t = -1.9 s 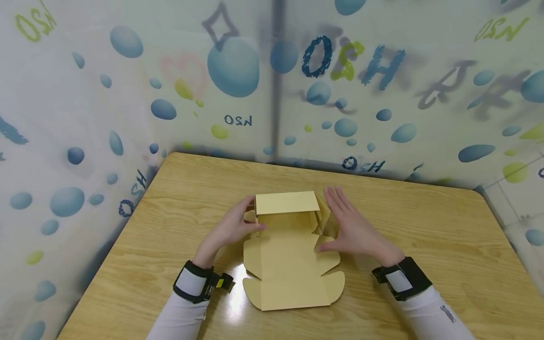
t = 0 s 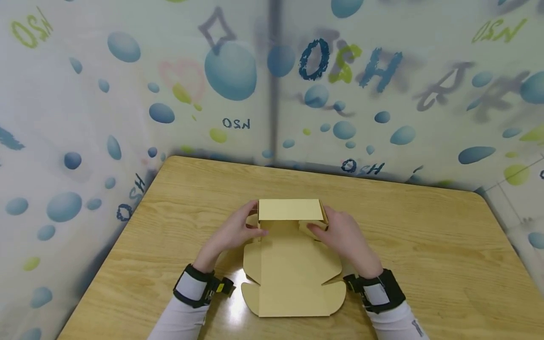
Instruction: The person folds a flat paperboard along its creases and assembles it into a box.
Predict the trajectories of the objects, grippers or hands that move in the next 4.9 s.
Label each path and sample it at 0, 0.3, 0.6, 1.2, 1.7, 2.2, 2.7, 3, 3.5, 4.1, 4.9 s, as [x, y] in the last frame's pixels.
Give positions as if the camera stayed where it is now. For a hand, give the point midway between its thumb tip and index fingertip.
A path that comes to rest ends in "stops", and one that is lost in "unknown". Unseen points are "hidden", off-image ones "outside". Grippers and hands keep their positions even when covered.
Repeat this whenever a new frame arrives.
tan paperboard box: [292, 255] [292, 256] [294, 257] [296, 258] [298, 259] [297, 261] [297, 262] [297, 262] [297, 262] [298, 263] [303, 262]
right hand: [319, 221] [321, 219] [324, 220] [328, 220] [330, 218] [325, 224] [326, 225] [325, 226] [330, 219] [331, 219] [349, 232]

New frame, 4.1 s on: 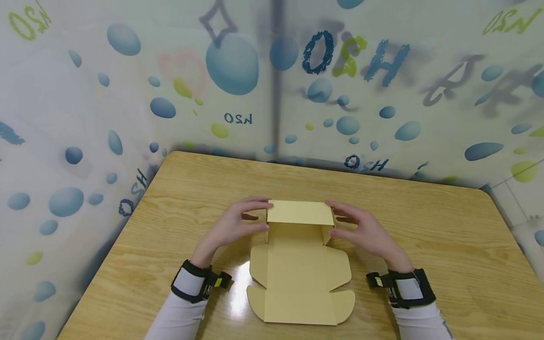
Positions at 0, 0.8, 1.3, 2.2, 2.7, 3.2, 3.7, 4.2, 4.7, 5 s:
tan paperboard box: [300, 260] [305, 259] [305, 256] [312, 240] [312, 241] [311, 242] [308, 228] stops
right hand: [334, 217] [352, 229] [353, 244] [336, 194] [371, 222] [366, 254] [348, 204] [343, 193] [360, 227] [351, 236]

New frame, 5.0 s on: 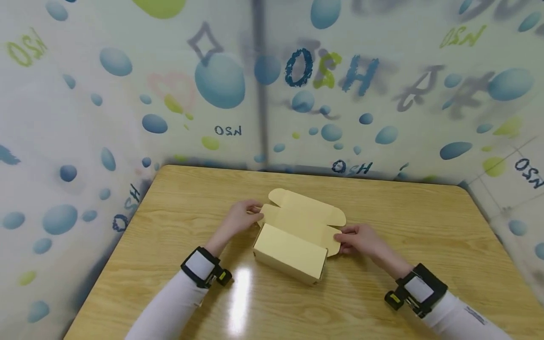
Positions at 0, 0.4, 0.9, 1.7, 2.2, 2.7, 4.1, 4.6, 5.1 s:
tan paperboard box: [298, 235] [295, 225] [294, 224] [295, 217] [297, 213] [297, 214] [296, 216] [294, 218] [293, 220]
left hand: [270, 210] [263, 210] [263, 209] [265, 199] [267, 203] [266, 200] [273, 203] [273, 205] [271, 208]
right hand: [340, 237] [337, 211] [334, 208] [339, 198] [343, 202] [342, 202] [336, 206] [333, 210] [331, 215]

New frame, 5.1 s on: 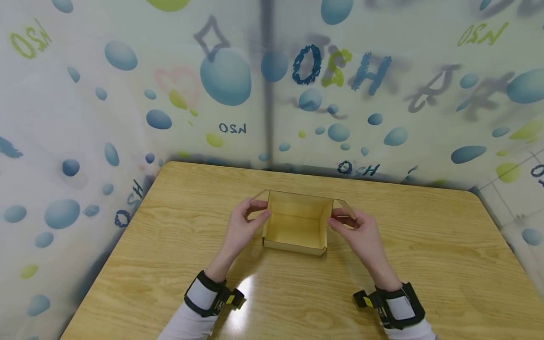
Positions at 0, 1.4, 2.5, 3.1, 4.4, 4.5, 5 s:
tan paperboard box: [297, 222] [294, 224] [295, 223] [295, 223] [293, 235] stops
left hand: [275, 209] [263, 220] [270, 219] [273, 219] [272, 229] stops
right hand: [337, 217] [338, 226] [332, 226] [331, 225] [329, 235] stops

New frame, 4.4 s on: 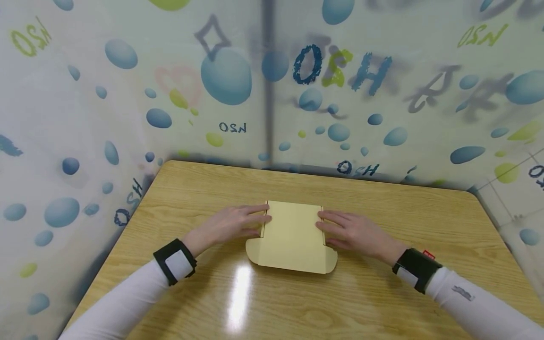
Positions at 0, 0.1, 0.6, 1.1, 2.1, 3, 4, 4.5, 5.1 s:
tan paperboard box: [292, 234] [293, 234] [292, 234] [292, 234] [292, 235] [293, 234] [294, 219] [294, 220] [293, 224]
left hand: [272, 228] [272, 228] [272, 229] [270, 214] [272, 212] [273, 226] [270, 205] [262, 204] [259, 195]
right hand: [328, 234] [328, 235] [329, 234] [328, 234] [330, 234] [329, 231] [337, 224] [342, 211] [360, 205]

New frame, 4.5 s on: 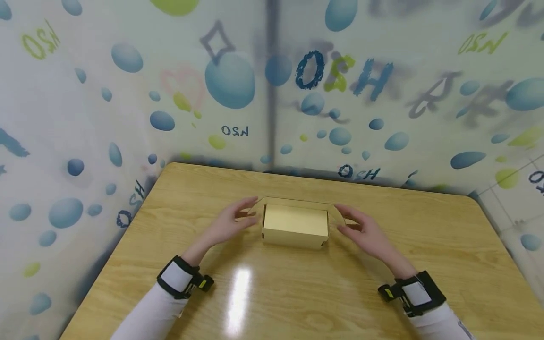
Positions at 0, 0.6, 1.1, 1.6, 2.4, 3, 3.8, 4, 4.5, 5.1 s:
left hand: [264, 207] [261, 197] [262, 195] [265, 203] [267, 207] [269, 208] [272, 208] [271, 210] [272, 213] [271, 208]
right hand: [343, 214] [361, 209] [354, 215] [345, 228] [341, 222] [336, 220] [335, 220] [335, 221] [336, 225] [337, 218]

